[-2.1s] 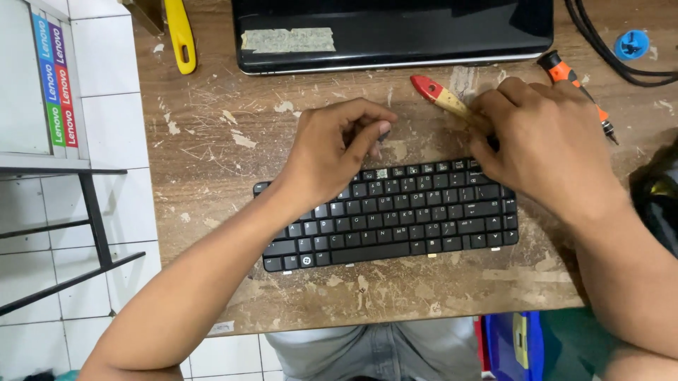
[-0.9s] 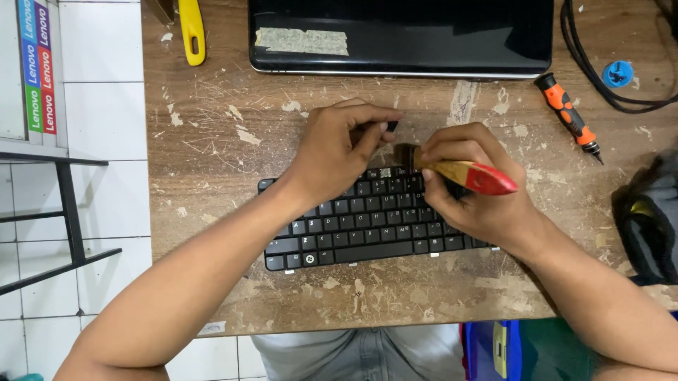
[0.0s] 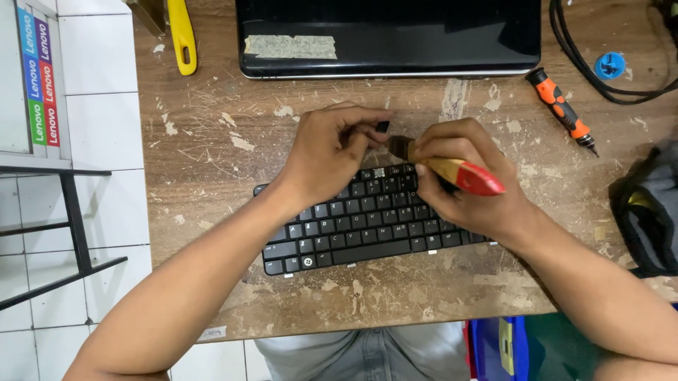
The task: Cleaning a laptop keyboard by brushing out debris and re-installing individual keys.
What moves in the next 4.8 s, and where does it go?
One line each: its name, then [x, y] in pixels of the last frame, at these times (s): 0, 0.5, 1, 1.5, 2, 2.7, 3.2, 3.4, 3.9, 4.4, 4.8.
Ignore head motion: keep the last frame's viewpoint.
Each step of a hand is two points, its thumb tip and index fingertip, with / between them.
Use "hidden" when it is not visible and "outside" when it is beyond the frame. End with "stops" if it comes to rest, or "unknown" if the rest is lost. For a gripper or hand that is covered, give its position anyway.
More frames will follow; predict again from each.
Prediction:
wooden paintbrush with red-tipped handle: [441, 165] [453, 159] [455, 161] [452, 165] [464, 154] [460, 161] [466, 153] [464, 153] [465, 153] [459, 162] [462, 160]
small black keycap: [382, 126] [390, 137] [394, 133] stops
left hand: [366, 141]/[392, 120] [377, 140]/[398, 126] [380, 141]/[398, 120] [379, 144]/[399, 122] [380, 148]/[401, 126] stops
right hand: [415, 169]/[420, 152] [424, 157]/[429, 145] [427, 159]/[428, 150] [428, 161]/[427, 151] [433, 150]/[437, 142] [432, 156]/[432, 148] [436, 149]/[437, 141] [436, 149]/[437, 141] [432, 149]/[435, 141] [432, 158]/[431, 151] [437, 156]/[433, 150]

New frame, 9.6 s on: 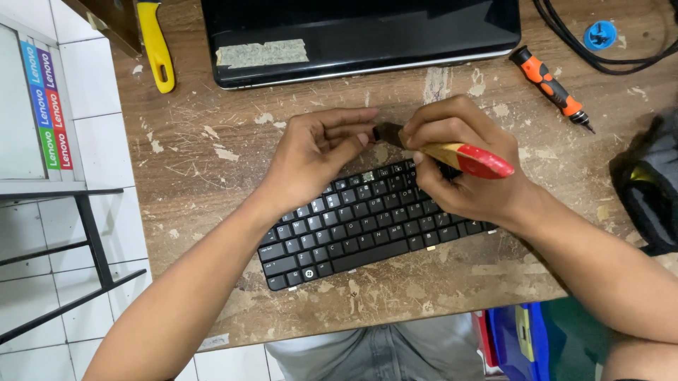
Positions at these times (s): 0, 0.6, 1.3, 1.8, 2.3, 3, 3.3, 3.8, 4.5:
wooden paintbrush with red-tipped handle: [443, 152] [442, 154] [439, 150] [451, 112] [428, 118] [422, 119] stops
small black keycap: [376, 132] [377, 133] [382, 152] [390, 148] [391, 155] [400, 169] [389, 168] stops
left hand: [366, 145]/[378, 117] [366, 145]/[379, 117] [377, 162]/[383, 127] [383, 160]/[390, 134] [389, 167]/[385, 152] [390, 165]/[386, 172] [383, 177]/[367, 169] [372, 227]/[348, 165] [385, 216]/[371, 167]
right hand: [414, 148]/[410, 144] [413, 153]/[408, 147] [422, 153]/[413, 145] [456, 122]/[466, 119] [434, 132]/[430, 107] [397, 188]/[392, 165] [395, 171]/[389, 165] [389, 183]/[380, 167] [395, 180]/[392, 171]

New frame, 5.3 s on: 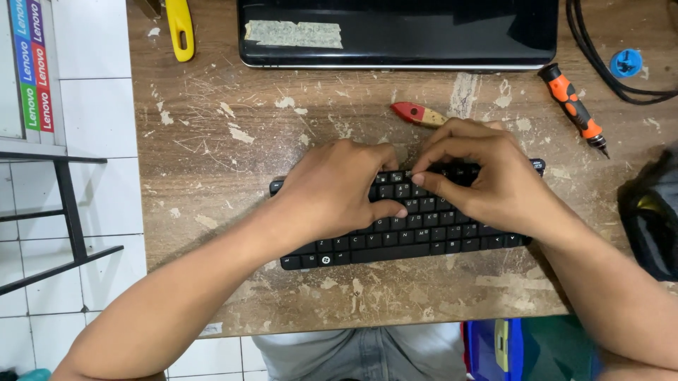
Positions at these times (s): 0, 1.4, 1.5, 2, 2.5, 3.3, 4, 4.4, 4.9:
black laptop keyboard: [407, 217] [411, 223] stops
left hand: [403, 218]/[392, 165] [405, 225]/[401, 169] [403, 224]/[401, 161] [403, 225]/[398, 171] [402, 231]/[398, 185] [403, 229]/[398, 183] [406, 229]/[397, 182] [405, 228]/[397, 181] [401, 230]/[391, 187]
right hand: [416, 181]/[415, 174] [417, 184]/[409, 179] [418, 183]/[407, 178] [415, 188]/[405, 180] [416, 192]/[405, 190] [420, 187]/[405, 180] [421, 189]/[415, 197] [416, 189]/[409, 191] [412, 185]/[405, 188]

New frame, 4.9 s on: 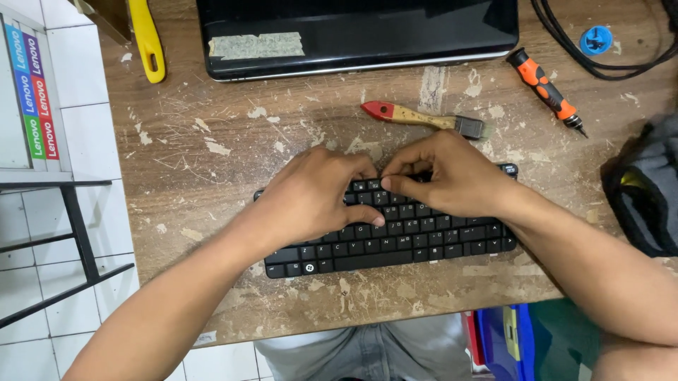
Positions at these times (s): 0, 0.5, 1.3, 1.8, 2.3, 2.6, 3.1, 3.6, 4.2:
black laptop keyboard: [387, 224] [388, 227] [390, 226] [382, 231] [384, 233] [383, 235] [383, 234] [380, 233] [378, 237]
left hand: [379, 229]/[367, 188] [383, 228]/[370, 190] [380, 196]/[370, 200] [375, 201]/[354, 210] [374, 205]/[354, 218] [376, 208]/[354, 219] [379, 207]/[358, 215] [378, 200]/[360, 208] [372, 207]/[361, 218]
right hand: [384, 183]/[379, 188] [388, 179]/[380, 189] [403, 178]/[381, 178] [397, 189]/[369, 180] [399, 191]/[368, 179] [398, 192]/[371, 182] [396, 190]/[385, 200] [392, 190]/[386, 201] [390, 189]/[382, 205]

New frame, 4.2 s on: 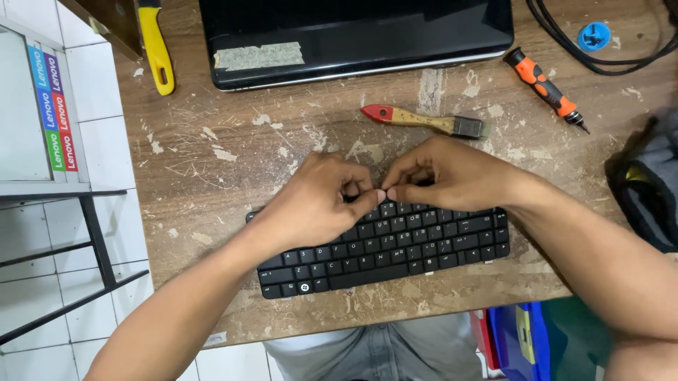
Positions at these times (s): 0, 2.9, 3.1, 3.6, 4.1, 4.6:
black laptop keyboard: [379, 236] [381, 228] [378, 230] [381, 219] stops
left hand: [372, 208]/[363, 218] [379, 205]/[368, 195] [382, 209]/[376, 190] [381, 194]/[380, 179] [372, 196]/[372, 192] [369, 194]/[367, 186]

